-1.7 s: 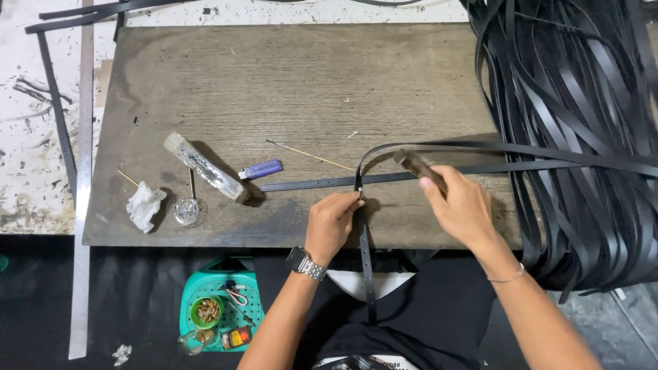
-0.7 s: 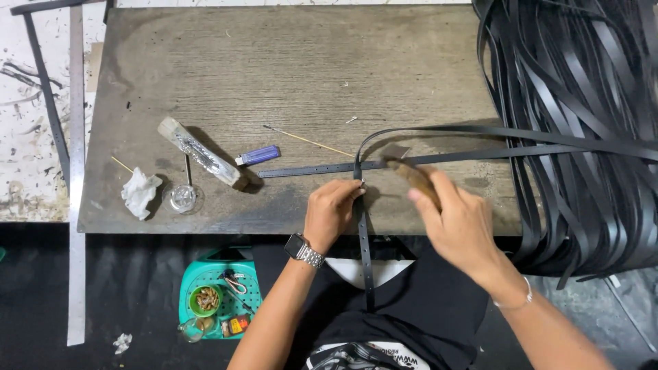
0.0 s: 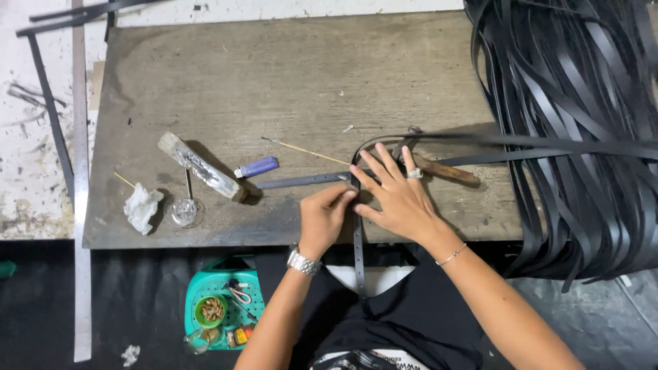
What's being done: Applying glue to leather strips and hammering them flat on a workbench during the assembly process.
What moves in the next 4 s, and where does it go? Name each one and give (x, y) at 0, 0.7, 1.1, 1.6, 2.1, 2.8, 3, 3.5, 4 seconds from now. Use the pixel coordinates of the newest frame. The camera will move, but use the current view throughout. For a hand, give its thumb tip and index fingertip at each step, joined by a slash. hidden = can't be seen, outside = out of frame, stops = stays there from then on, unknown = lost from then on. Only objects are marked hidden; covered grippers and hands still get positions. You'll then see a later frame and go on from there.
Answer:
wooden-handled hammer: (436, 168) (436, 168) (436, 168) (436, 168) (436, 168) (436, 168) (432, 157) (418, 180) (411, 214)
thin metal hole punch: (347, 183) (339, 181) (328, 171) (338, 188) (347, 195) (358, 204) stops
left hand: (354, 189)/(355, 190) (349, 187)/(350, 184) (338, 176)/(342, 174) (347, 194)/(350, 193) (355, 202)/(355, 198) (353, 206)/(360, 201) (354, 208)/(361, 203) (356, 208)/(361, 204) (355, 208)/(358, 211)
right hand: (353, 207)/(350, 168) (353, 217)/(349, 177) (354, 227)/(346, 188) (354, 223)/(349, 184) (356, 221)/(350, 179) (356, 221)/(353, 180) (418, 171)/(427, 149) (411, 196)/(415, 185) (408, 232)/(405, 215)

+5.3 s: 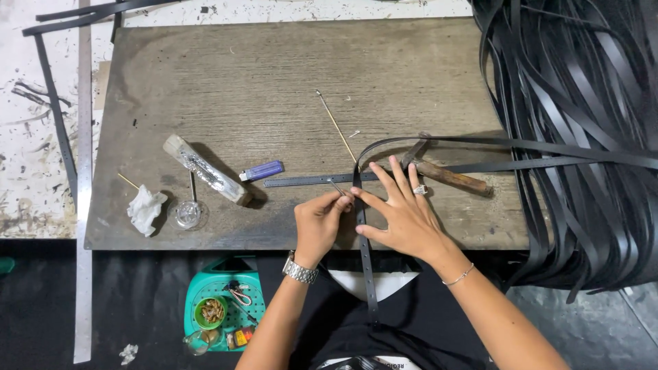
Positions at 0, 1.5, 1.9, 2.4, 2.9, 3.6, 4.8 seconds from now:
wooden-handled hammer: (444, 175) (444, 175) (438, 172) (406, 215) (408, 210) (436, 174) (436, 174)
thin metal hole punch: (339, 190) (355, 197) (358, 198) (360, 201) (361, 204) (334, 193) (330, 217)
left hand: (348, 197)/(350, 194) (353, 201)/(359, 198) (353, 205)/(361, 200) (354, 206)/(364, 205) (358, 206)/(363, 203) (334, 192)/(342, 191) (336, 218)/(345, 223)
right hand: (357, 229)/(354, 189) (367, 218)/(363, 180) (429, 181)/(440, 167) (405, 232)/(408, 209) (404, 232)/(408, 206) (356, 228)/(360, 194) (366, 224)/(361, 194)

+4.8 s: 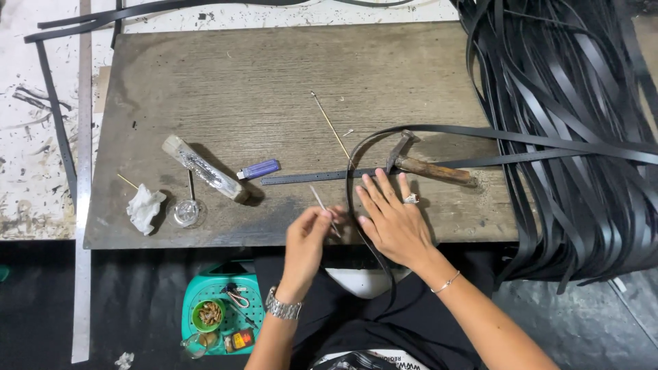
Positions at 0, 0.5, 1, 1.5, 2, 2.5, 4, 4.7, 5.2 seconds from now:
thin metal hole punch: (325, 211) (313, 202) (300, 200) (292, 201) (291, 201) (278, 205) (257, 211) (294, 197) (295, 196)
black leather strap with punched holes: (404, 127) (397, 128) (393, 132) (385, 127) (385, 129) (382, 138) (363, 144) (363, 124) (360, 126)
left hand: (331, 211)/(340, 216) (317, 204)/(323, 204) (303, 202)/(311, 201) (295, 202)/(304, 200) (295, 202)/(304, 201) (279, 206)/(290, 204) (259, 211)/(270, 210) (298, 199)/(303, 193) (297, 198)/(302, 193)
right hand: (360, 217)/(356, 189) (360, 234)/(350, 208) (344, 260)/(331, 227) (363, 228)/(353, 214) (369, 228)/(363, 223) (322, 247)/(316, 242) (298, 245)/(297, 241) (350, 209)/(351, 195) unknown

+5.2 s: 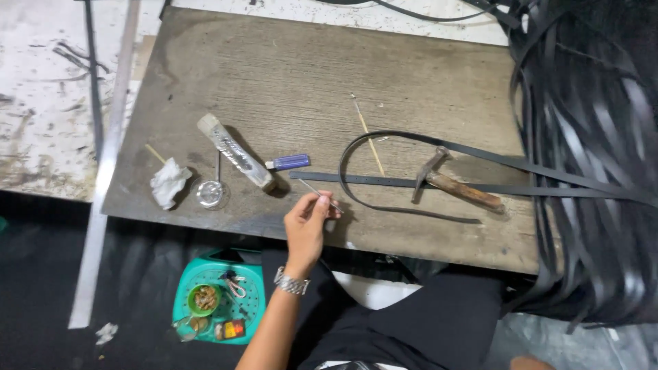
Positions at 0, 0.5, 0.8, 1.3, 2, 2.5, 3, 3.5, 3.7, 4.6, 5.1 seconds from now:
thin metal hole punch: (320, 195) (318, 196) (319, 197) (321, 198) (321, 196) (312, 193) stops
long thin wooden stick: (368, 135) (368, 135) (368, 135) (372, 140) (436, 244) (359, 222) stops
left hand: (322, 198)/(327, 194) (321, 198)/(327, 194) (324, 200)/(328, 197) (325, 201)/(330, 197) (328, 198)/(332, 204) (317, 195)/(325, 197) (309, 192)/(317, 193) (308, 191)/(317, 191) (309, 191)/(316, 191) stops

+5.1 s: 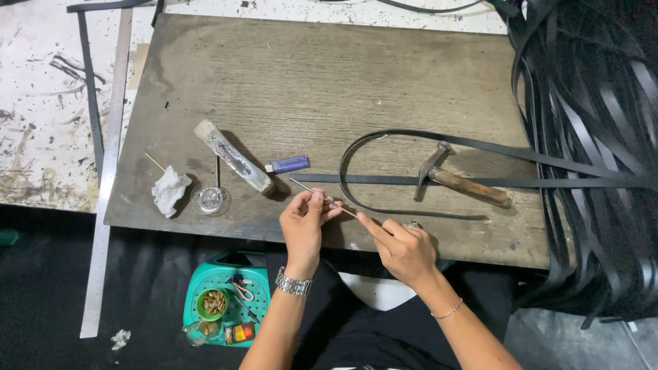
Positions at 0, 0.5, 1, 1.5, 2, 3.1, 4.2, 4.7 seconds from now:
thin metal hole punch: (311, 191) (313, 194) (302, 207) (304, 212) (305, 213) (309, 215) (284, 199) (276, 200)
long thin wooden stick: (366, 221) (367, 222) (376, 226) (374, 229) (367, 233) (365, 232) (364, 233) (360, 244)
left hand: (318, 192)/(323, 191) (319, 194)/(325, 193) (305, 207)/(313, 203) (310, 214)/(314, 208) (310, 213)/(313, 208) (315, 216)/(319, 211) (287, 198)/(292, 195) (279, 199)/(285, 194)
right hand: (377, 230)/(359, 215) (377, 230)/(360, 216) (380, 232)/(365, 220) (380, 235)/(364, 224) (376, 235)/(359, 226) (376, 236)/(358, 227) (373, 239)/(356, 231) (371, 243)/(356, 244)

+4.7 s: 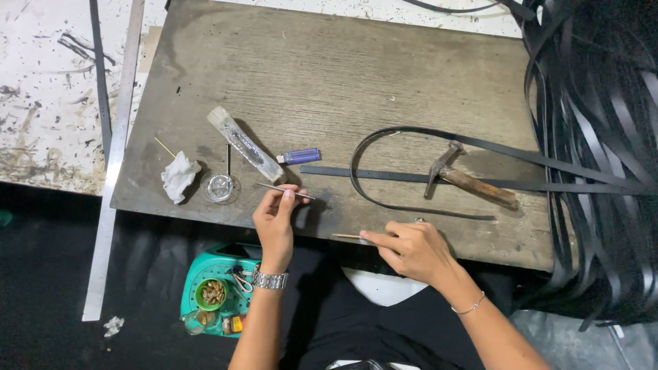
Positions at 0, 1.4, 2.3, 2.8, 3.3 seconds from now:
thin metal hole punch: (287, 191) (296, 193) (303, 195) (342, 183) (346, 190)
long thin wooden stick: (370, 238) (346, 163) (289, 150) stops
black leather strap with punched holes: (412, 129) (412, 129) (417, 130) (422, 129) (429, 126)
left hand: (290, 190)/(296, 186) (300, 192)/(305, 190) (308, 197)/(313, 193) (342, 190)/(336, 187) (393, 209)/(393, 203)
right hand: (380, 238)/(365, 238) (356, 172)/(352, 166) (385, 199)/(380, 192) (420, 212)/(419, 211) (416, 223)/(413, 209)

